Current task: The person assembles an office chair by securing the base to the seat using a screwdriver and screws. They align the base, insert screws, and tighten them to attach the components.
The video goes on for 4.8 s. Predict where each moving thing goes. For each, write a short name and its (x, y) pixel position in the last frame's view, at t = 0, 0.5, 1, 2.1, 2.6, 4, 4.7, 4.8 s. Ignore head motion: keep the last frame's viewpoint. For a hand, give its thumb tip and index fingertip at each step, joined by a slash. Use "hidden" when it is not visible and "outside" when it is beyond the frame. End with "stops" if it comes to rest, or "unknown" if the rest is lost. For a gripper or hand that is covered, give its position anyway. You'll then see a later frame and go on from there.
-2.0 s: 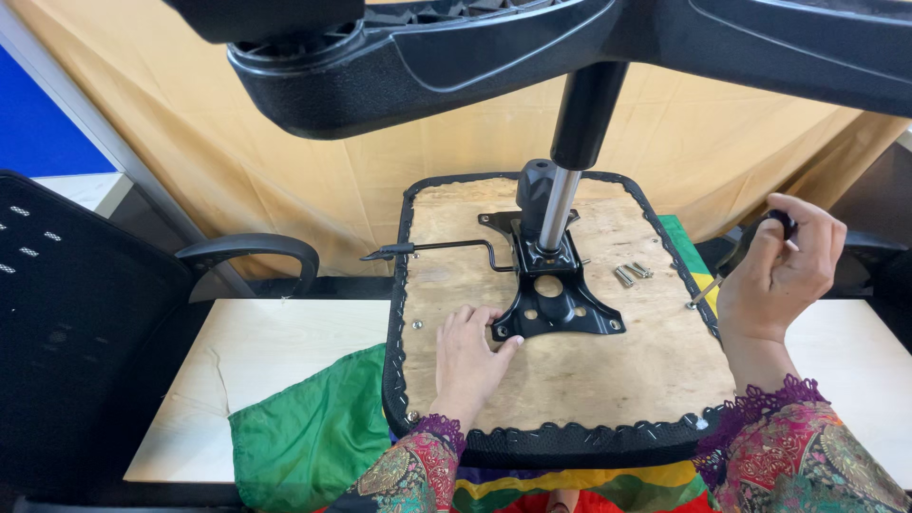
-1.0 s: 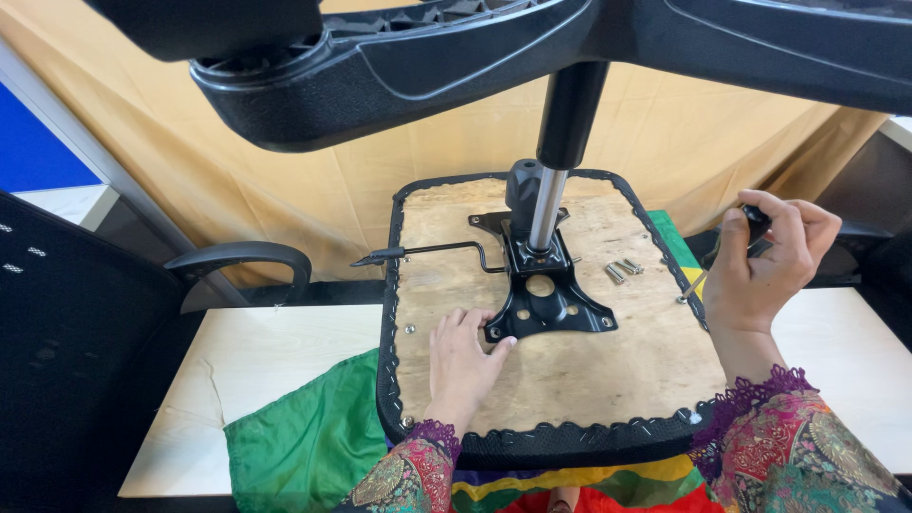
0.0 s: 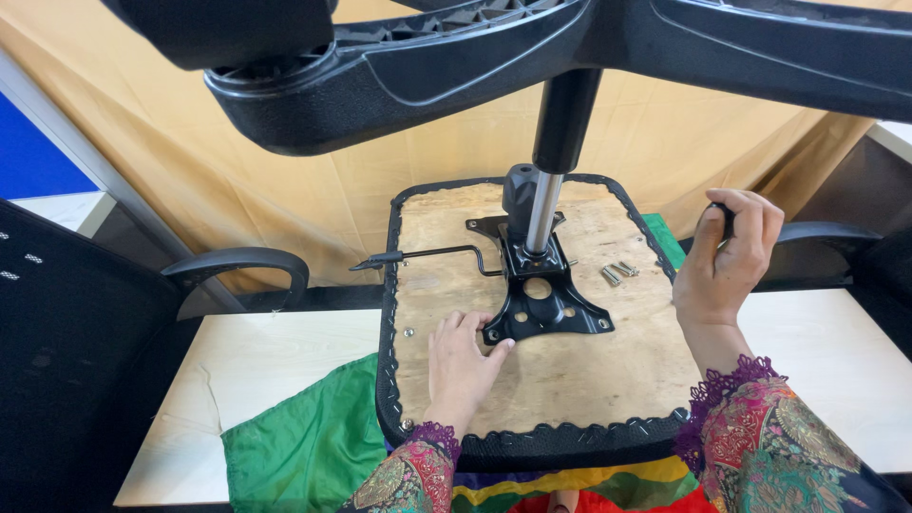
right hand: (716, 209)/(707, 203) (717, 212)/(706, 201) (712, 210)/(704, 203) (716, 214)/(718, 211) (746, 211)/(736, 204) (735, 216)/(727, 210) (738, 216)/(721, 209) (726, 213)/(722, 213)

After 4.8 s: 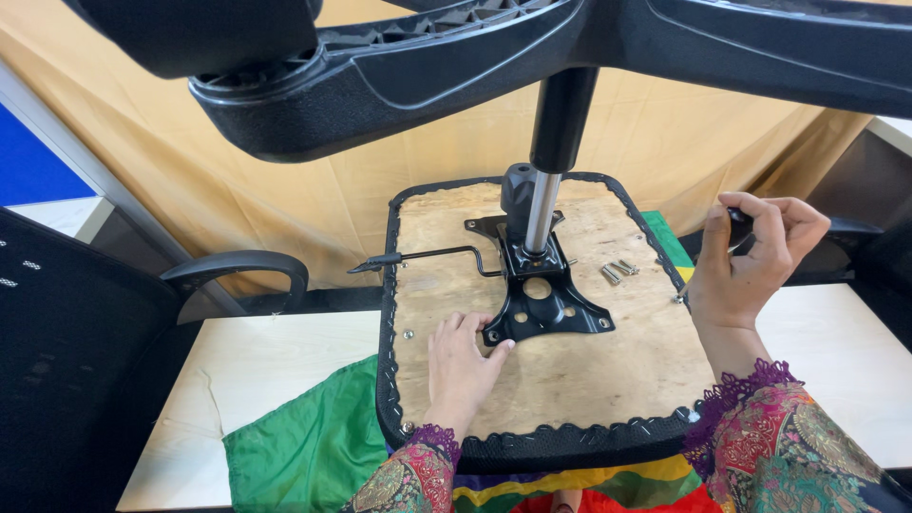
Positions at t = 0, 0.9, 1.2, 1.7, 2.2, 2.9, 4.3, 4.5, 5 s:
right hand: (726, 210)/(722, 211) (752, 222)/(743, 205) (723, 213)/(729, 213) (728, 213)/(728, 210) (735, 219)/(716, 205) (733, 197)/(718, 192) (711, 201)/(718, 195) (707, 200)/(708, 194) (712, 205)/(716, 195)

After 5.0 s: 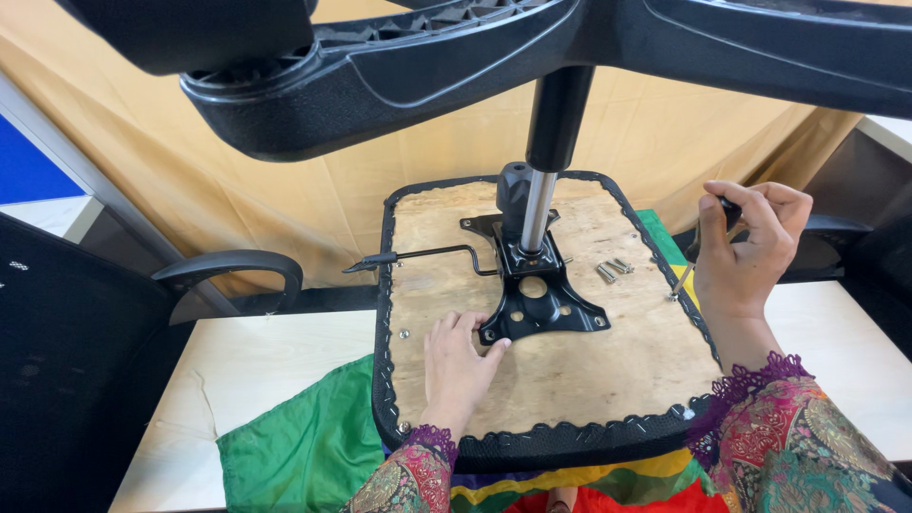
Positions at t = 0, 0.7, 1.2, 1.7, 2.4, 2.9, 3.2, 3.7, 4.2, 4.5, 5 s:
right hand: (706, 199)/(710, 190) (700, 202)/(708, 200) (714, 204)/(717, 200) (745, 206)/(730, 199) (737, 214)/(722, 205) (731, 207)/(727, 194) (716, 206)/(718, 203) (722, 208)/(713, 196) (717, 206)/(710, 198) (712, 206)/(716, 203) (727, 215)/(728, 203)

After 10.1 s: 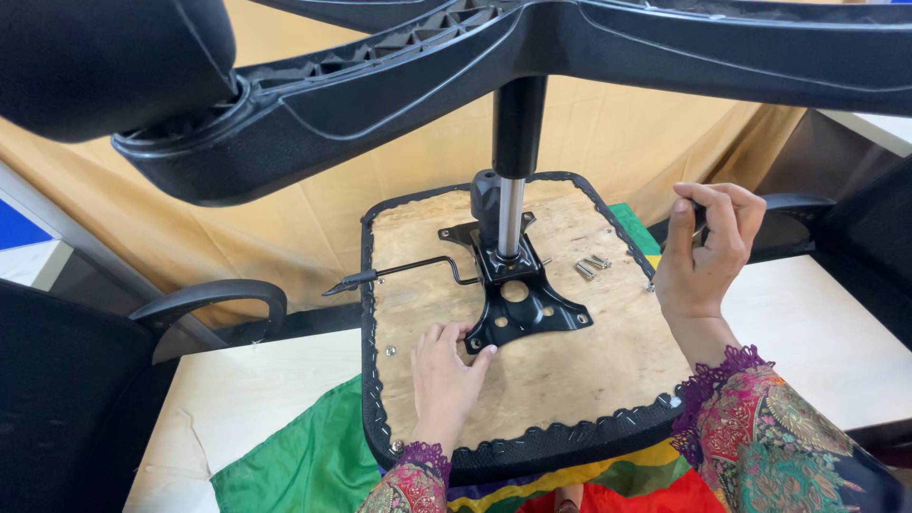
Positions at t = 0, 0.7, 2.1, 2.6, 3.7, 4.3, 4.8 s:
black-handled screwdriver: (674, 242) (672, 238) (655, 234) (655, 232) (688, 203) (578, 250) (571, 269)
right hand: (682, 200)/(678, 199) (693, 208)/(688, 192) (664, 204)/(654, 198) (672, 207)/(654, 199) (730, 161)/(768, 128) (599, 271)/(623, 267) (590, 306)/(604, 294)

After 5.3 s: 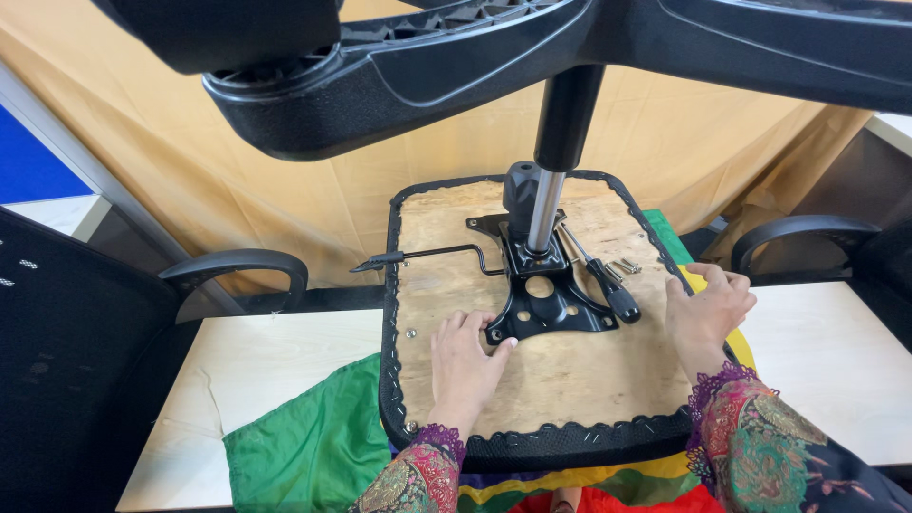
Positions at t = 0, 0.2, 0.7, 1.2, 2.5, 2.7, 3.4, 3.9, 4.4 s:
right hand: (673, 283)/(688, 274) (676, 290)/(686, 285) (675, 294)/(678, 286) (670, 292)/(675, 288) (674, 292)/(677, 284) (672, 290)/(678, 287) (671, 290)/(679, 282) (674, 294)/(678, 277) (671, 299)/(669, 282)

